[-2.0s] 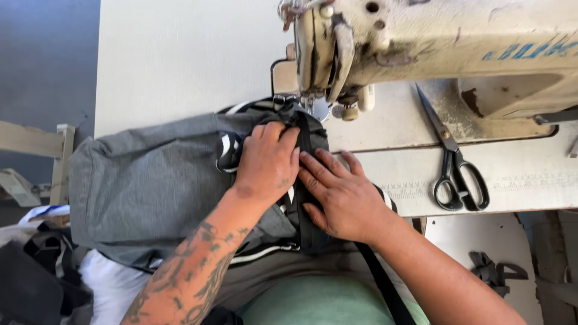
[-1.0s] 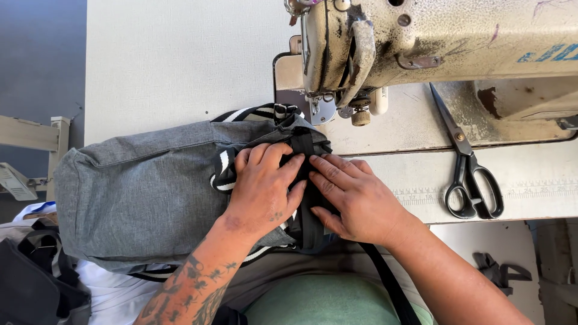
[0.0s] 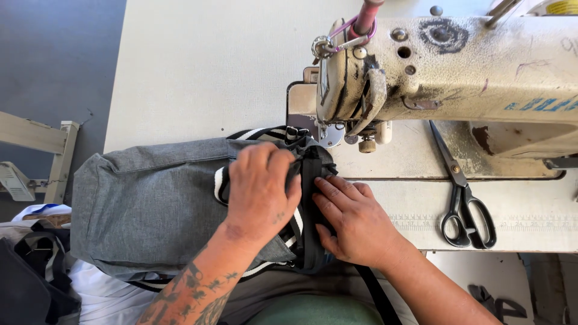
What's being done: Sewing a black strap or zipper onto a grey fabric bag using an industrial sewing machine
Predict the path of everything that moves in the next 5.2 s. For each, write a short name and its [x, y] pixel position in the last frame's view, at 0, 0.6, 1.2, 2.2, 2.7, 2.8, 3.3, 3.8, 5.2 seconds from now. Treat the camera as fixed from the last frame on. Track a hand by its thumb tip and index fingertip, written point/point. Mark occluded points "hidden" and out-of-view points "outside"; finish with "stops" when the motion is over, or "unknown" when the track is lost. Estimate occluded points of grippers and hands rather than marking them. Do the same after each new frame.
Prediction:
grey fabric bag with striped straps: [185, 206] [188, 201] [195, 205] [193, 203] [193, 203] [193, 202] [192, 203] [190, 203] [193, 191]
black zipper tape: [310, 215] [316, 223] [320, 226] [315, 225] [313, 220] [314, 221] [316, 221] [315, 220] [319, 215]
left hand: [295, 180]/[291, 157] [299, 162]/[307, 155] [305, 175]/[318, 163] [306, 188]/[298, 191] [310, 173]/[305, 168] [310, 172]/[307, 166] [312, 173]/[306, 162] [312, 174]/[304, 163] [314, 133]/[300, 128]
right hand: [316, 227]/[315, 197] [320, 227]/[317, 196] [323, 226]/[318, 197] [320, 228]/[313, 199] [320, 230]/[313, 200] [321, 231]/[315, 198] [321, 227]/[318, 192] [321, 229]/[317, 186] [324, 217]/[314, 175]

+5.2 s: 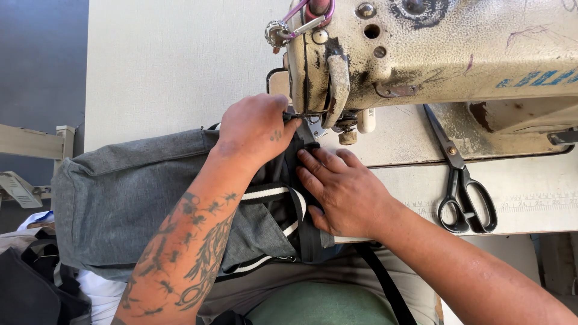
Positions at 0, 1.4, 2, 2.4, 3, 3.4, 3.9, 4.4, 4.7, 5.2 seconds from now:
grey fabric bag with striped straps: [172, 194] [186, 186] [187, 182] [186, 173] [185, 176] [183, 171] [185, 167] [184, 167] [185, 169] [188, 181]
black zipper tape: [307, 208] [312, 200] stops
left hand: [296, 122]/[282, 117] [298, 134]/[291, 122] [301, 123]/[294, 112] [296, 112]/[302, 89] [295, 156]/[304, 135] [292, 158]/[301, 136] [291, 153]/[302, 136] [290, 153]/[301, 136] [289, 153]/[304, 134] [293, 147]/[304, 136]
right hand: [313, 209]/[299, 167] [319, 193]/[306, 148] [321, 187]/[309, 142] [315, 180]/[308, 133] [318, 181]/[311, 139] [319, 179]/[315, 137] [317, 178]/[315, 137] [318, 179]/[315, 133] [318, 176]/[316, 132] [330, 183]/[333, 148]

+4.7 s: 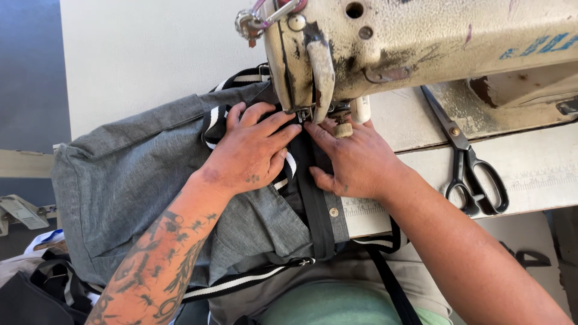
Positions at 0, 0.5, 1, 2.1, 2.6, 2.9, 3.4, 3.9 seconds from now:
grey fabric bag with striped straps: [176, 178] [180, 190] [186, 204] [189, 199] [187, 190] stops
black zipper tape: [312, 191] [311, 196] [315, 198] [293, 203] [313, 193] stops
left hand: [283, 150]/[297, 129] [286, 143]/[297, 131] [304, 169]/[300, 137] [310, 152]/[301, 138] [297, 175]/[301, 136] [295, 177]/[303, 133] [301, 176]/[304, 135] [300, 180]/[305, 135]
right hand: [316, 171]/[309, 125] [328, 178]/[328, 140] [349, 258]/[339, 239] [319, 204]/[316, 183] [371, 197]/[363, 176] [543, 122]/outside [532, 132]/outside [528, 133]/[577, 96]

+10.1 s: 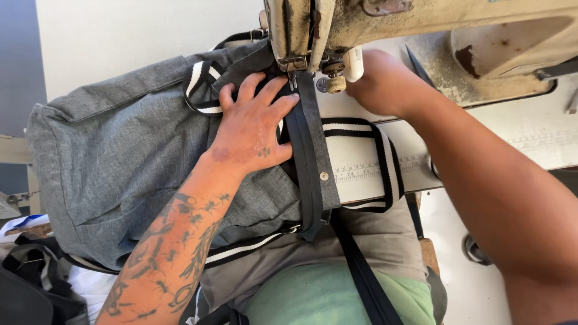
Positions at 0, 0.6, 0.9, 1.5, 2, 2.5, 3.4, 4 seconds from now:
grey fabric bag with striped straps: [176, 153] [186, 165] [185, 166] [187, 163] [182, 164] [187, 163] [170, 161] [177, 151]
black zipper tape: [306, 167] [293, 179] [281, 185] [306, 172] [305, 168] stops
left hand: [289, 146]/[293, 101] [306, 170]/[299, 135] [300, 149]/[297, 123] [295, 192]/[310, 172] [277, 209]/[280, 174] [92, 174]/[63, 173] [256, 127]/[253, 107] [294, 141]/[291, 102]
right hand: [350, 75]/[363, 84] [389, 245]/[390, 215] [310, 227]/[311, 177] [323, 246]/[321, 190] [325, 243]/[325, 195] [329, 241]/[327, 196] [328, 239]/[322, 193] [333, 239]/[323, 192]

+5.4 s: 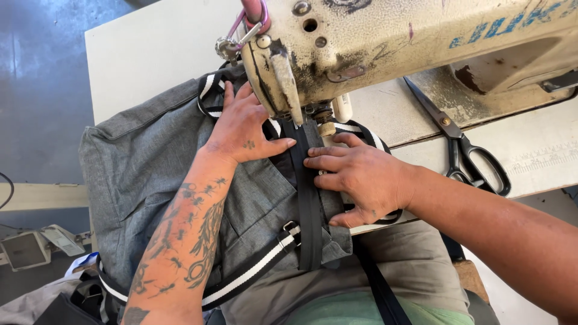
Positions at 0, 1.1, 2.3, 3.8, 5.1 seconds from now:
grey fabric bag with striped straps: [194, 176] [201, 191] [200, 187] [195, 183] [191, 179]
left hand: [291, 143]/[294, 98] [299, 224]/[299, 208] [320, 257]/[306, 243] [328, 249]/[308, 247] [298, 173]/[290, 143]
right hand: [333, 226]/[320, 186] [337, 244]/[338, 226] [353, 268]/[336, 234] [355, 268]/[338, 235] [350, 263]/[341, 232]

